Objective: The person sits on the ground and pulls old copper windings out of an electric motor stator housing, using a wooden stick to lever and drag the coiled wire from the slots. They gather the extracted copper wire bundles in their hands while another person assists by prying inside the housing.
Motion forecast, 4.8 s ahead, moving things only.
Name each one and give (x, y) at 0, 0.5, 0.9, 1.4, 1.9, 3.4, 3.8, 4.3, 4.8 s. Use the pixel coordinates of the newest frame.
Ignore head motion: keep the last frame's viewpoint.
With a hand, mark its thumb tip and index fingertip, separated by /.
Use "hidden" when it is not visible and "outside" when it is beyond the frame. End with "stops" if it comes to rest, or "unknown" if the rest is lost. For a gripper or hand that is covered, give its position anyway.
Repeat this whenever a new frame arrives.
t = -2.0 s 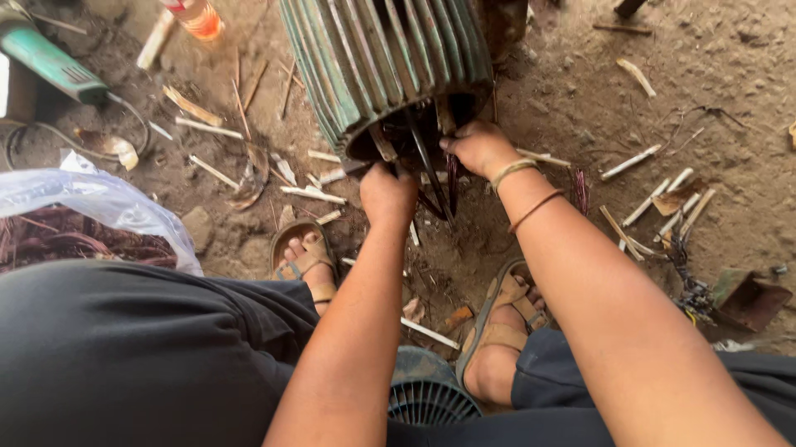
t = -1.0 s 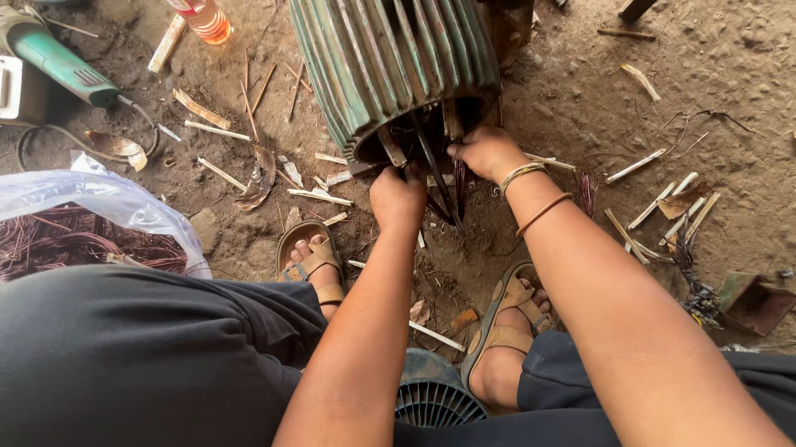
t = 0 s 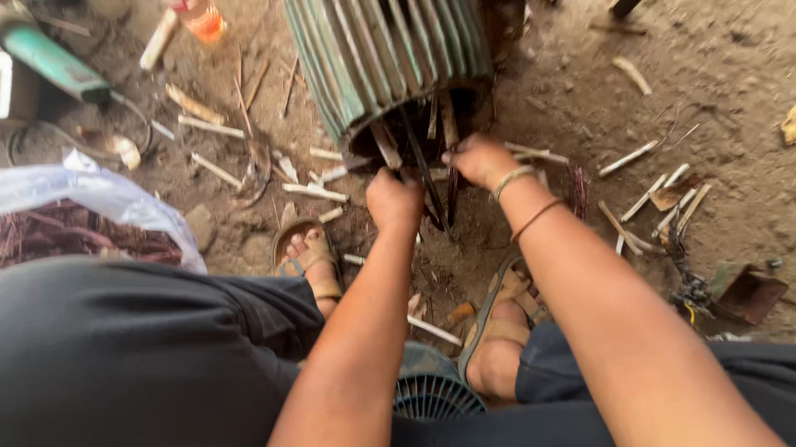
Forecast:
copper wire coil with paper sleeves: (448, 209) (444, 214) (448, 217) (462, 235) (548, 223) (591, 243) (608, 318) (625, 339) (625, 358)
left hand: (406, 173)/(397, 182) (403, 175)/(396, 181) (410, 184)/(404, 184) (421, 204)/(415, 213) (511, 224)/(504, 233) (440, 157)/(452, 162) (437, 158)/(447, 155) (439, 150)/(446, 147) (435, 146)/(447, 141)
right hand: (441, 157)/(457, 155) (440, 165)/(458, 170) (443, 162)/(457, 157) (453, 188)/(464, 191) (534, 191)/(537, 194) (571, 188)/(571, 196) (586, 268)/(603, 290) (597, 289)/(611, 313) (605, 310)/(617, 338)

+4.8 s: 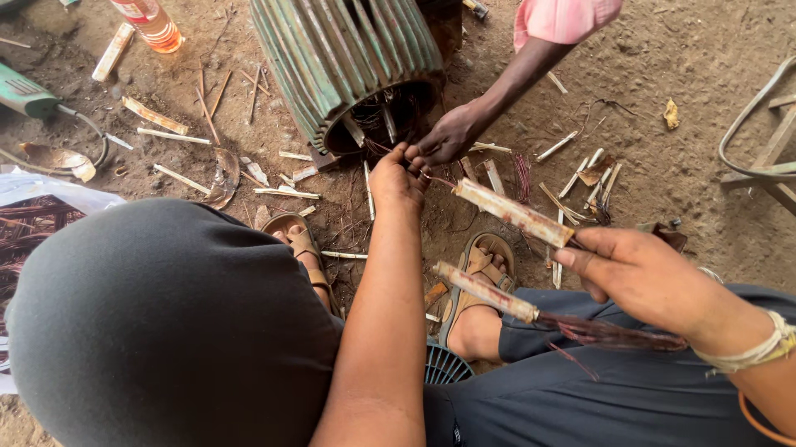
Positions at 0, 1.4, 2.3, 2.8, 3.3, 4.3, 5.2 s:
copper wire coil with paper sleeves: hidden (410, 237) (400, 219) (399, 221) (406, 222) stops
left hand: (397, 145)/(406, 139) (404, 185)/(369, 199) (368, 139)/(366, 151) (363, 136)/(357, 147) (366, 134)/(366, 149) (367, 143)/(361, 156) (383, 151)/(373, 169)
right hand: (558, 255)/(570, 278) (418, 181)/(418, 188) (408, 142)/(410, 147) (427, 145)/(431, 154) (415, 128)/(408, 133) (409, 135)/(407, 139) (414, 137)/(415, 141)

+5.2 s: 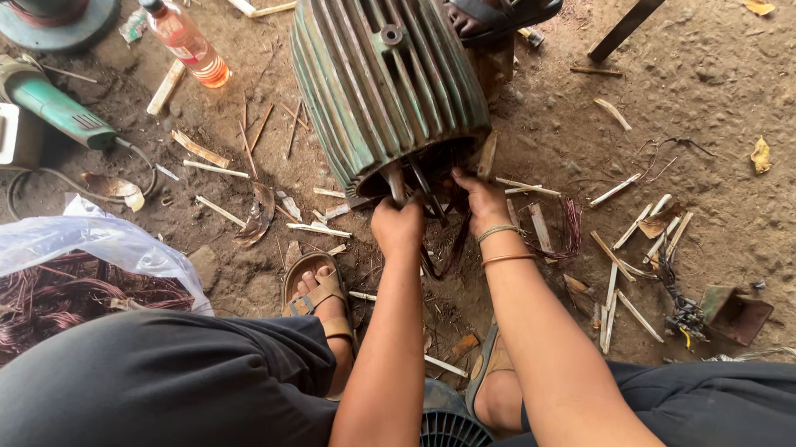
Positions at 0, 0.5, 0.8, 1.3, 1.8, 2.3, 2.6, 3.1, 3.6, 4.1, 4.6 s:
copper wire coil with paper sleeves: (444, 258) (441, 256) (441, 257) (443, 263) (449, 259) (455, 259) (443, 267) (430, 267) (415, 250) (400, 239) (397, 228)
left hand: (419, 191)/(408, 208) (408, 190)/(401, 205) (401, 191)/(394, 205) (401, 194)/(396, 203) (411, 206)/(391, 210) (426, 230)/(405, 233) (402, 222)/(380, 227) (399, 220)/(381, 220) (382, 227)/(365, 227) (373, 222)/(350, 210) (368, 215)/(366, 191)
right hand: (453, 173)/(455, 174) (455, 166)/(468, 172) (459, 162)/(456, 169) (456, 165)/(455, 173) (456, 169)/(470, 173) (467, 167)/(499, 168) (485, 157)/(485, 165) (480, 196)/(495, 201) (482, 176)/(493, 183) (446, 179)/(454, 181) (439, 198)/(445, 196)

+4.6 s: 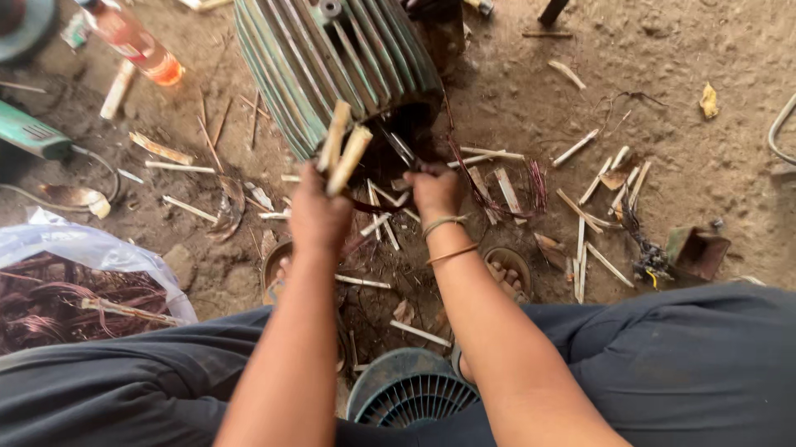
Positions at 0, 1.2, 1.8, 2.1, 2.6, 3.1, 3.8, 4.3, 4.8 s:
copper wire coil with paper sleeves: (367, 205) (255, 215) stops
dark copper wire loop: hidden (390, 218) (389, 220) (394, 223) (404, 216) (396, 220) (395, 221) (467, 173) (458, 117)
left hand: (337, 194)/(332, 171) (374, 159)/(358, 163) (380, 163)/(372, 168) (385, 148)/(381, 151) (417, 162)/(405, 179) (393, 120)/(379, 137) (364, 160)/(353, 174) (480, 201)/(461, 222) (471, 206)/(460, 215)
right hand: (407, 173)/(413, 171) (411, 177)/(406, 187) (408, 183)/(407, 197) (416, 186)/(414, 195) (418, 184)/(415, 191) (412, 188)/(409, 189) (420, 184)/(413, 181) (461, 149)/(462, 151) (478, 115)/(479, 105)

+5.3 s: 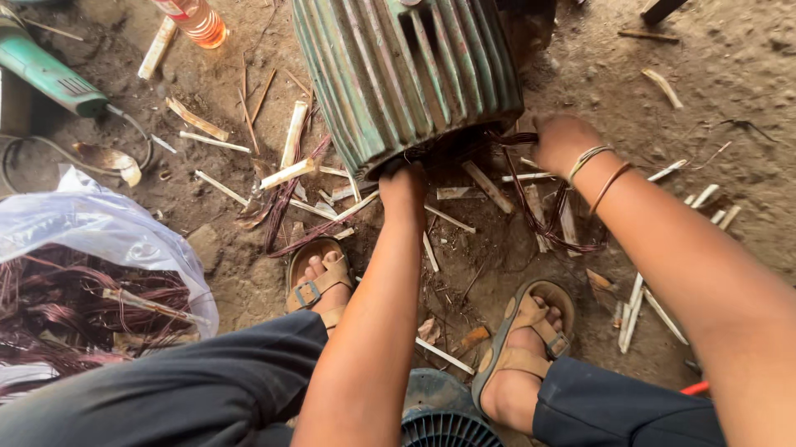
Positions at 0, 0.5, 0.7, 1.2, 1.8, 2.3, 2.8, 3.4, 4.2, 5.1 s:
dark copper wire loop: (520, 139) (557, 148) stops
left hand: (419, 148)/(416, 149) (395, 120)/(407, 116) (388, 122)/(404, 117) (385, 136)/(410, 130) (386, 127)/(409, 112) (396, 139)/(400, 132) (394, 144)/(397, 135) (400, 154)/(397, 145) (409, 141)/(415, 136) (400, 139)/(406, 134)
right hand: (540, 147)/(546, 130) (461, 122)/(455, 126) (453, 126)/(445, 137) (437, 134)/(436, 126) (441, 130)/(440, 136) (459, 136)/(458, 144) (455, 135)/(459, 128) (459, 138)/(456, 148) (453, 135)/(461, 137) (444, 132)/(461, 132)

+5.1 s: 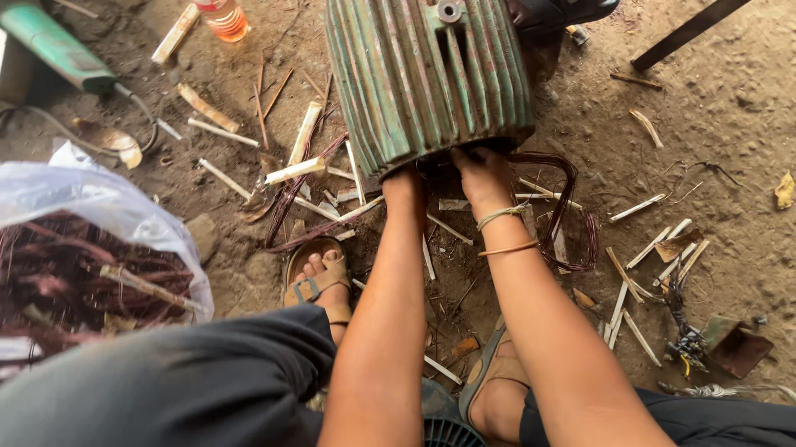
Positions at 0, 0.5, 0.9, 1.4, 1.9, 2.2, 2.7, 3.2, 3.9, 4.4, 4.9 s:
left hand: (408, 149)/(413, 144) (418, 146)/(413, 144) (411, 143)/(410, 147) (415, 147)/(415, 156) (413, 155)/(417, 156) (417, 155)/(419, 155) (419, 149)/(418, 151) (422, 146)/(420, 150) (431, 150)/(420, 157) (424, 154)/(419, 169) (421, 148)/(414, 154)
right hand: (450, 147)/(465, 149) (444, 137)/(460, 151) (441, 144)/(459, 159) (452, 150)/(451, 154) (455, 151)/(452, 149) (457, 153)/(456, 148) (454, 150)/(456, 143) (452, 143)/(453, 142) (448, 142)/(459, 161) (456, 150)/(451, 158) (449, 161)/(444, 153)

